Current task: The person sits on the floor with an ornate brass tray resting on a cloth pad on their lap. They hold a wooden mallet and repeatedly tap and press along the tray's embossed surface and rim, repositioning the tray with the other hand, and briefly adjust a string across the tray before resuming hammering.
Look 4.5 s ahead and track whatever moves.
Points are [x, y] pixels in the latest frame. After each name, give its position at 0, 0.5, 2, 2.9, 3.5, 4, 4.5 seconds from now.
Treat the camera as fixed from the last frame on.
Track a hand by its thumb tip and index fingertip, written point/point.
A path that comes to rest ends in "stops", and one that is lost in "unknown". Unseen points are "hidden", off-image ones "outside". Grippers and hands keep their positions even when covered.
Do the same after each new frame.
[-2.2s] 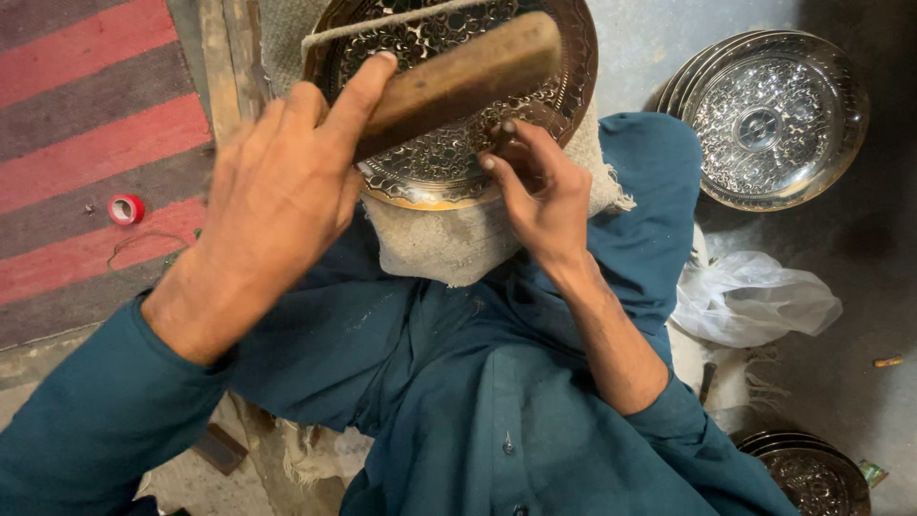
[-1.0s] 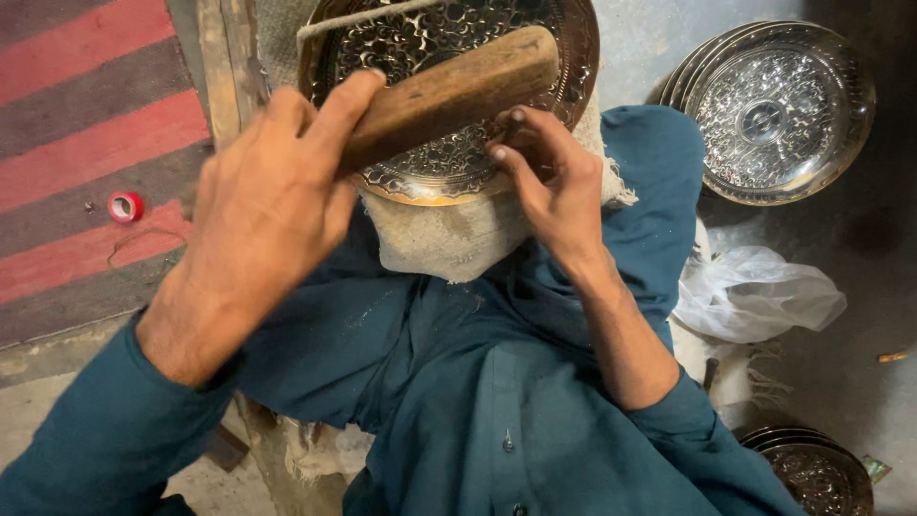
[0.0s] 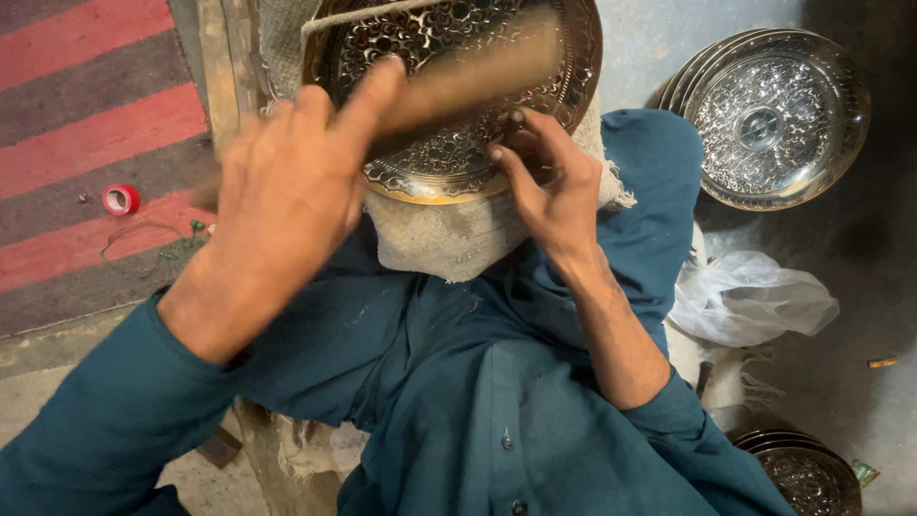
wooden mallet stick: [384, 118] [362, 123] [389, 127] [398, 114] [391, 109] [398, 84] [390, 133]
left hand: [337, 144]/[391, 61] [341, 152]/[384, 59] [358, 174]/[387, 78] [346, 160]/[384, 67] [328, 144]/[382, 71] [330, 142]/[383, 48] [349, 183]/[376, 87]
right hand: [498, 149]/[515, 112] [503, 151]/[515, 113] [507, 146]/[519, 106] [505, 147]/[520, 110] [508, 146]/[520, 104] [505, 147]/[513, 110] [515, 141]/[532, 101]

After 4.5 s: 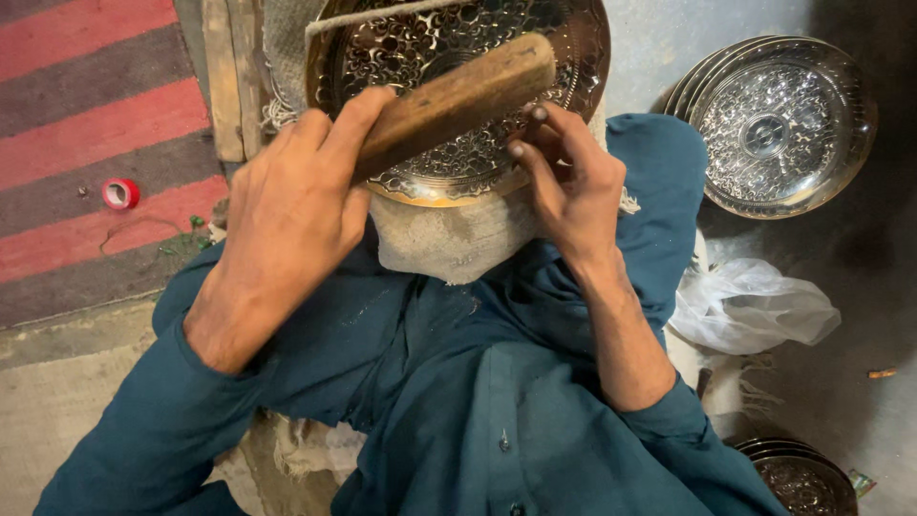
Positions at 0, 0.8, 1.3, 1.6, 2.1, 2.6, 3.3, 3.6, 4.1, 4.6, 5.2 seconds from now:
wooden mallet stick: [396, 133] [372, 138] [406, 113] [365, 131] [406, 100] [369, 124] [386, 143] [413, 119] [385, 131] [379, 140] [374, 142]
left hand: [352, 183]/[382, 87] [353, 150]/[403, 63] [359, 164]/[394, 64] [341, 143]/[395, 62] [353, 156]/[392, 56] [335, 159]/[367, 68] [366, 172]/[404, 78] [355, 157]/[403, 75] [349, 155]/[394, 74] [347, 154]/[393, 68] [339, 156]/[386, 77]

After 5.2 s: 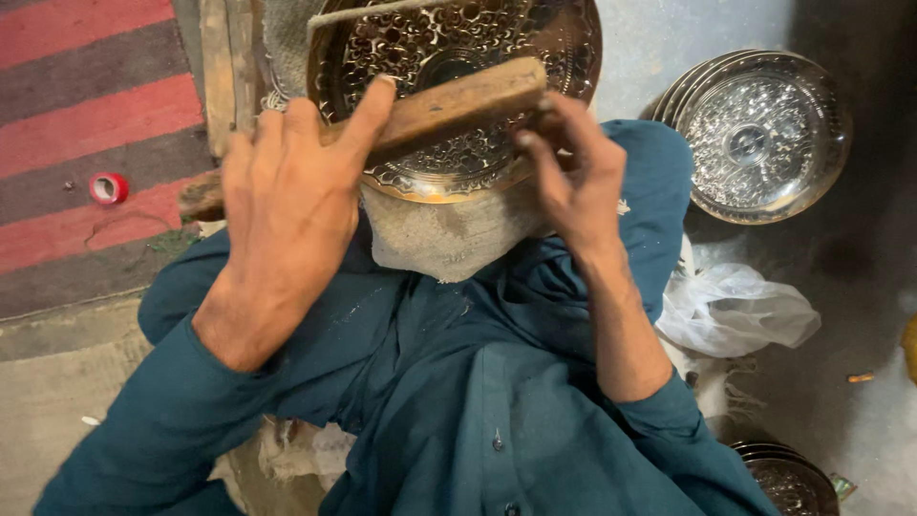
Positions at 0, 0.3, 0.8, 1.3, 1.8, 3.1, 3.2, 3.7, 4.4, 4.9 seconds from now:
wooden mallet stick: [370, 136] [399, 133] [408, 121] [379, 139] [405, 112] [396, 128] [399, 116] [408, 114] [388, 138] [389, 148]
left hand: [334, 150]/[383, 72] [365, 186]/[382, 93] [371, 174]/[403, 69] [354, 154]/[396, 70] [342, 148]/[391, 74] [361, 176]/[381, 81] [371, 173]/[376, 74] [356, 159]/[391, 80] [352, 160]/[385, 83] [354, 175]/[392, 84]

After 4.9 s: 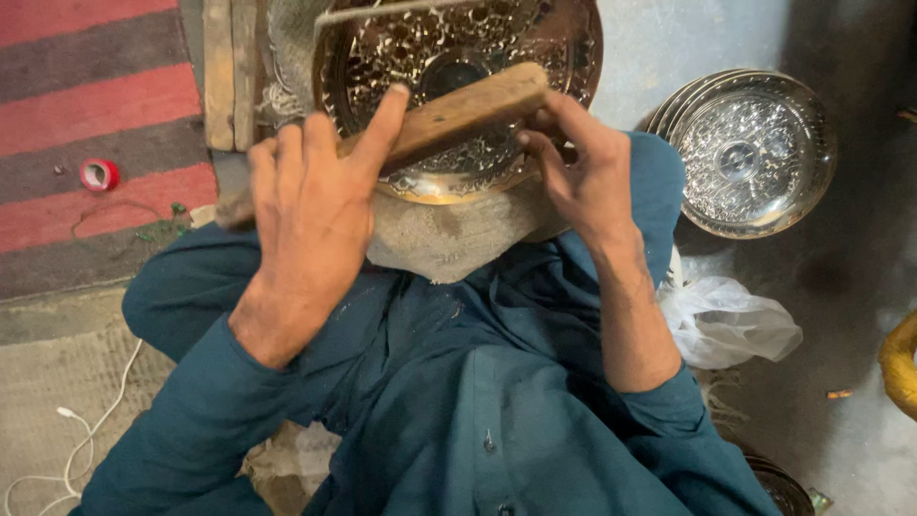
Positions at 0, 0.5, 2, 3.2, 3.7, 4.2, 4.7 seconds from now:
wooden mallet stick: [387, 143] [379, 136] [397, 376] [397, 376] [397, 376] [397, 376] [394, 356]
small metal punch: [534, 122] [524, 114] outside hidden hidden outside [581, 184]
beige string: [390, 9] [390, 9] outside outside outside [450, 14] [450, 14]
left hand: [350, 171]/[392, 82] [357, 158]/[391, 71] [338, 47]/[320, 32] [323, 55]/[317, 42] [311, 15]/[311, 15] [272, 51]/[268, 17] [406, 366]/[401, 333]
right hand: [524, 135]/[531, 93] [526, 132]/[525, 95] outside outside/[556, 9] outside outside [577, 191]/[579, 170]

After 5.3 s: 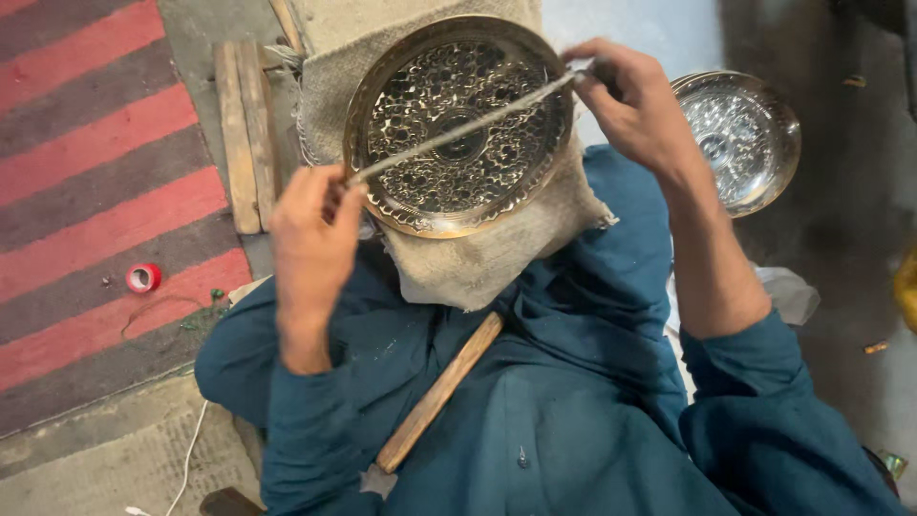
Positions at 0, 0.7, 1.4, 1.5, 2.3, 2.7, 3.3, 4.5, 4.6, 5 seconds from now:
wooden mallet stick: [440, 391] [440, 391] [432, 389] [409, 370] [374, 171] [409, 159] [400, 158] [402, 141] [407, 150] [417, 182]
small metal punch: [602, 72] [629, 106] [507, 181] stops
beige string: [461, 129] [477, 51] stops
left hand: [361, 183]/[349, 173] [291, 170]/[296, 153] [432, 398]/[432, 377] [404, 385]/[414, 362] [364, 189]/[396, 126] [364, 181]/[426, 113] [368, 181]/[417, 108] [375, 168]/[430, 102] [377, 181]/[421, 98] [384, 229]/[411, 140]
right hand: [572, 79]/[561, 58] [614, 106]/[620, 89] [500, 193]/[506, 171] [494, 190]/[502, 171] [489, 193]/[500, 167] [486, 195]/[495, 172] [486, 193]/[493, 170] [488, 192]/[496, 176] [488, 193]/[494, 168] [495, 193]/[498, 162]

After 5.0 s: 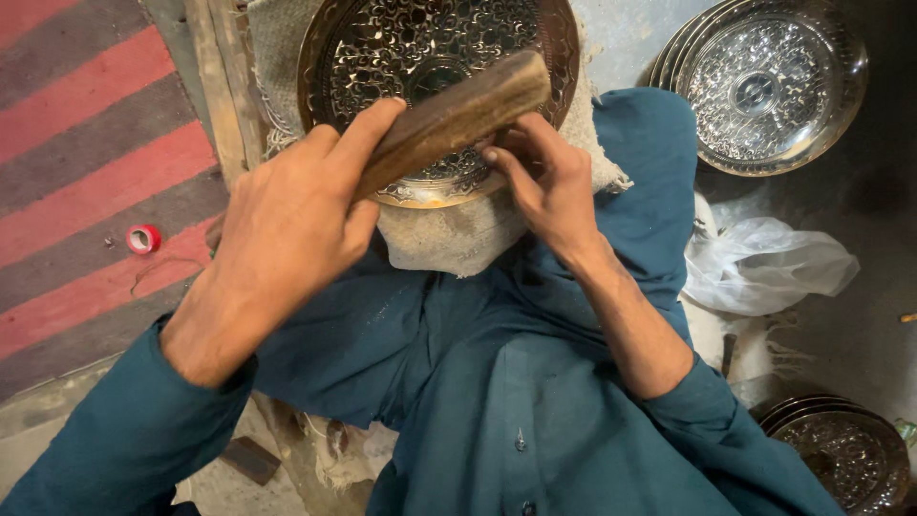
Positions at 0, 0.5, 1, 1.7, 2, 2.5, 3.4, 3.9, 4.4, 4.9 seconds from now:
wooden mallet stick: [387, 155] [360, 147] [345, 151] [372, 126] [345, 145] [335, 147] [377, 138] [376, 127] [347, 143] [379, 122]
left hand: [364, 199]/[386, 98] [342, 169]/[390, 78] [341, 171]/[377, 71] [332, 151]/[378, 73] [327, 149]/[380, 69] [319, 147]/[373, 71] [354, 171]/[387, 75] [339, 153]/[388, 69] [333, 153]/[383, 65] [343, 169]/[381, 62]

